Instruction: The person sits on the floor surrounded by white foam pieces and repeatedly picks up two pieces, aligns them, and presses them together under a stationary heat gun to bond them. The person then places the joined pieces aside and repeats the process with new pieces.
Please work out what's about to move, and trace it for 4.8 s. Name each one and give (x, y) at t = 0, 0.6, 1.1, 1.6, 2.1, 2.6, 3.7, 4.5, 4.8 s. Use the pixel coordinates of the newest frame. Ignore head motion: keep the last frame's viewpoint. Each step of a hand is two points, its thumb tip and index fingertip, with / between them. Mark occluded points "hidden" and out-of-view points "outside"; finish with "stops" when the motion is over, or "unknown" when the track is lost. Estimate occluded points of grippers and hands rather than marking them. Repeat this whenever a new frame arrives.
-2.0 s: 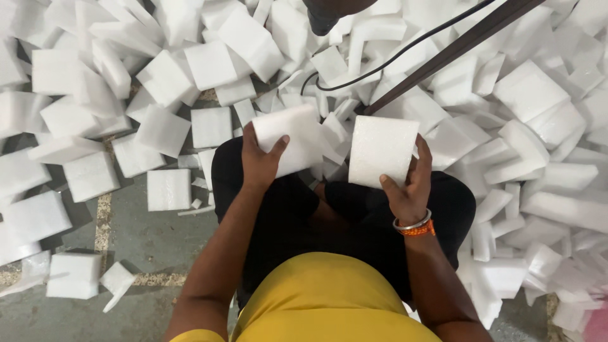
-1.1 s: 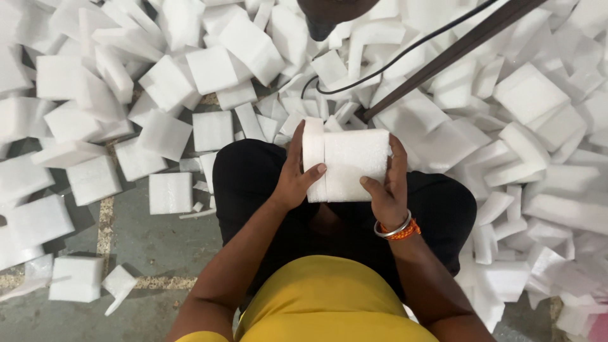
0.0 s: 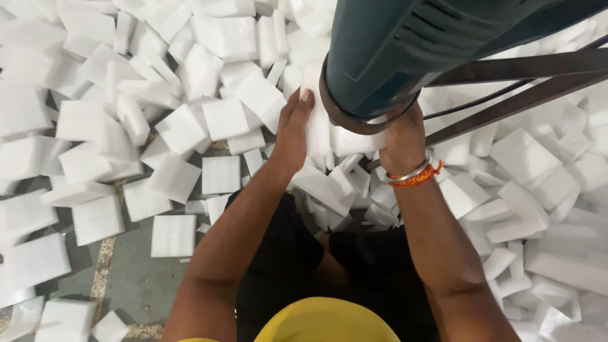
flat white foam square: (316, 119) (320, 148) (324, 195) (322, 205) (325, 146) (320, 83) (321, 176) (304, 135) (314, 105)
L-shaped white foam piece: (357, 140) (362, 147) (360, 194) (362, 201) (360, 148) (356, 101) (355, 173) (346, 154) (353, 130)
left hand: (306, 93)/(322, 83) (303, 129)/(314, 109) (314, 180)/(312, 152) (334, 234)/(305, 172) (322, 145)/(321, 123) (313, 63)/(317, 38) (341, 199)/(310, 157) (306, 156)/(292, 144) (299, 135)/(297, 122)
right hand: (391, 97)/(388, 79) (370, 139)/(386, 112) (364, 187)/(379, 159) (396, 190)/(385, 165) (381, 135)/(388, 115) (389, 52)/(391, 36) (364, 166)/(379, 140) (359, 164)/(372, 139) (365, 136)/(377, 123)

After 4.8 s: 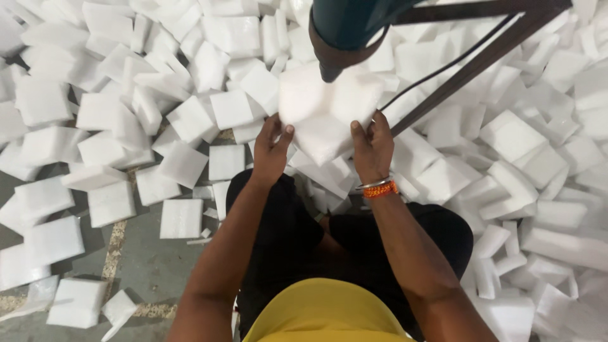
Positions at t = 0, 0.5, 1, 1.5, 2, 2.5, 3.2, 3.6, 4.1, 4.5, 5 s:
flat white foam square: (302, 95) (320, 96) (210, 165) hidden hidden hidden hidden hidden hidden hidden hidden
L-shaped white foam piece: (340, 119) (353, 118) (253, 162) hidden hidden hidden hidden hidden hidden hidden hidden
flat white foam square: (226, 162) (226, 162) (226, 162) (226, 162) (226, 162) (226, 162) (195, 158) (281, 147) (304, 151) (305, 151) (305, 156)
L-shaped white foam piece: (447, 179) (447, 179) (447, 179) (447, 179) (447, 179) (447, 179) (447, 179) (447, 179) (438, 166) (426, 173) (435, 168)
left hand: (288, 124)/(287, 113) (293, 112)/(299, 115) (199, 177)/(191, 173) outside (195, 188)/(193, 184) (230, 196)/(206, 192) (193, 166)/(171, 164) (273, 154)/(254, 140) (299, 154)/(290, 142) stops
right hand: (353, 124)/(364, 112) (363, 126)/(369, 120) (297, 162)/(298, 144) (294, 165)/(292, 160) (289, 181)/(285, 173) (310, 205)/(309, 203) (446, 177)/(472, 161) (431, 184)/(457, 166) (473, 175)/(478, 168) (459, 160)/(466, 160) (452, 165)/(451, 170)

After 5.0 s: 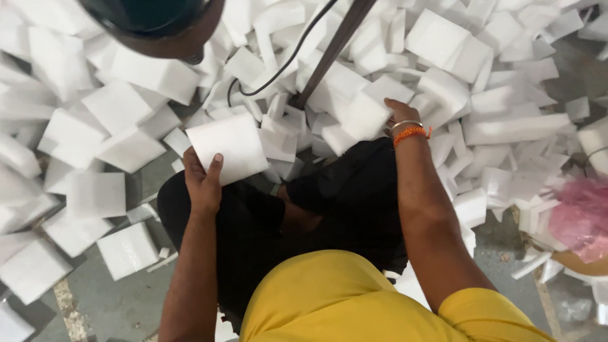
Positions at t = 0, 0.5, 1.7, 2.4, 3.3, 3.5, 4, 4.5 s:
flat white foam square: (227, 148) (226, 152) (242, 169) (199, 104) (216, 144) (224, 167) (241, 177) (224, 173)
L-shaped white foam piece: (369, 114) (344, 128) (259, 177) (221, 95) (221, 141) (236, 172) (272, 190) (252, 179)
left hand: (218, 154)/(204, 143) (221, 157)/(202, 147) (251, 174)/(219, 138) (159, 92)/(199, 73) (179, 132)/(183, 103) (193, 158)/(192, 126) (262, 231)/(210, 162) (231, 183)/(194, 145)
right hand: (385, 100)/(386, 104) (371, 127)/(376, 106) (283, 174)/(300, 129) (255, 73)/(255, 51) (255, 129)/(271, 82) (261, 151)/(275, 108) (287, 151)/(278, 121) (269, 168)/(278, 115)

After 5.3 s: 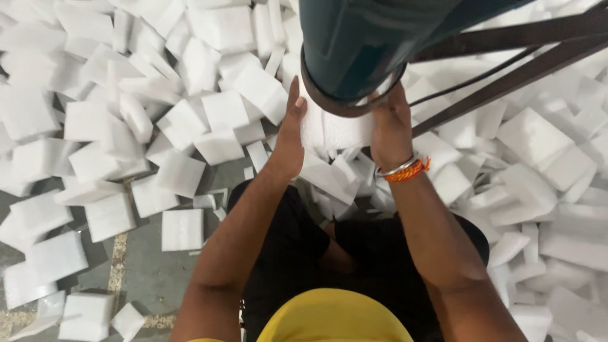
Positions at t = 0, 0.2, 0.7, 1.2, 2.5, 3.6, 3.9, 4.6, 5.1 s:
flat white foam square: (313, 119) (316, 107) (325, 139) (329, 186) (302, 127) (309, 176) (314, 155) (298, 104) (268, 153)
L-shaped white foam piece: (348, 130) (351, 117) (361, 137) (361, 183) (347, 158) (343, 166) (350, 182) (347, 133) (312, 171)
left hand: (301, 98)/(296, 79) (302, 74)/(299, 56) (313, 137)/(307, 108) (331, 197)/(314, 157) (302, 162)/(298, 116) (304, 183)/(271, 145) (317, 173)/(306, 148) (303, 123)/(291, 104) (278, 195)/(267, 169)
right hand: (373, 95)/(379, 67) (384, 71)/(386, 45) (370, 127)/(388, 97) (367, 172)/(373, 146) (370, 122)/(371, 97) (360, 169)/(366, 136) (364, 166)/(380, 129) (357, 112)/(374, 88) (311, 163)/(325, 139)

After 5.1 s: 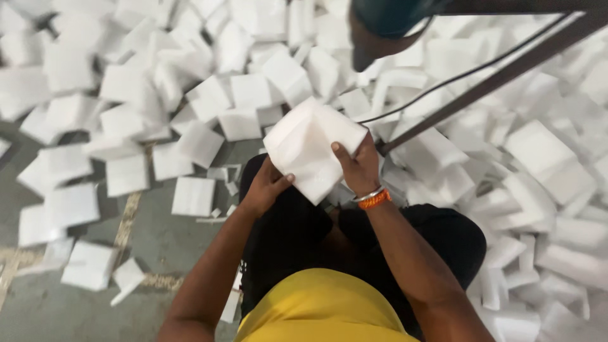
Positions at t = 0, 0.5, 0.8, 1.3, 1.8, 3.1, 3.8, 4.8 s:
flat white foam square: (290, 133) outside hidden hidden hidden hidden hidden hidden
L-shaped white foam piece: (328, 157) (8, 257) hidden hidden hidden hidden hidden hidden
flat white foam square: (239, 124) (239, 124) (239, 124) (239, 124) (262, 165) (344, 179) (341, 169) (345, 185)
L-shaped white foam piece: hidden hidden hidden (452, 191) (452, 191) (352, 252) (394, 193) (381, 195)
left hand: (293, 175)/(285, 151) (17, 272)/outside (31, 307)/(10, 323) (238, 161)/(224, 140) (270, 157)/(255, 132) (341, 175)/(329, 162) (338, 176)/(325, 158) (356, 187)/(340, 151)
right hand: (330, 146)/(345, 128) (299, 191)/(297, 174) (329, 170)/(329, 163) (411, 199)/(412, 192) (469, 204)/(485, 198) (369, 256)/(364, 247) (404, 207)/(418, 189) (392, 198)/(409, 174)

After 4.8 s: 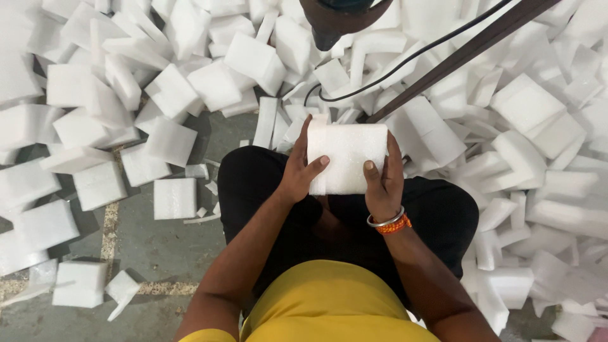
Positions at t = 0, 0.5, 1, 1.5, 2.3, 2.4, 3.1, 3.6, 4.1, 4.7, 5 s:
flat white foam square: (318, 154) (303, 84) (309, 62) (310, 116) (317, 140) (318, 128) (306, 26) (321, 80) (332, 135) (326, 135) (333, 130)
L-shaped white foam piece: (357, 159) (349, 92) (352, 76) (350, 109) (353, 135) (355, 126) (345, 50) (363, 85) (363, 133) (361, 130) (366, 129)
left hand: (330, 155)/(310, 117) (297, 70)/(311, 57) (286, 20)/outside (301, 101)/(301, 77) (326, 154)/(303, 107) (322, 137)/(306, 100) (289, 16)/(303, 17) (309, 87)/(312, 63) (320, 138)/(321, 100) (315, 152)/(308, 103) (335, 180)/(334, 127)
right hand: (368, 161)/(385, 132) (376, 68)/(374, 44) (380, 28)/outside (356, 100)/(375, 69) (375, 137)/(385, 110) (375, 128)/(388, 102) outside (381, 83)/(397, 54) (374, 131)/(388, 106) (380, 135)/(394, 107) (380, 135)/(393, 109)

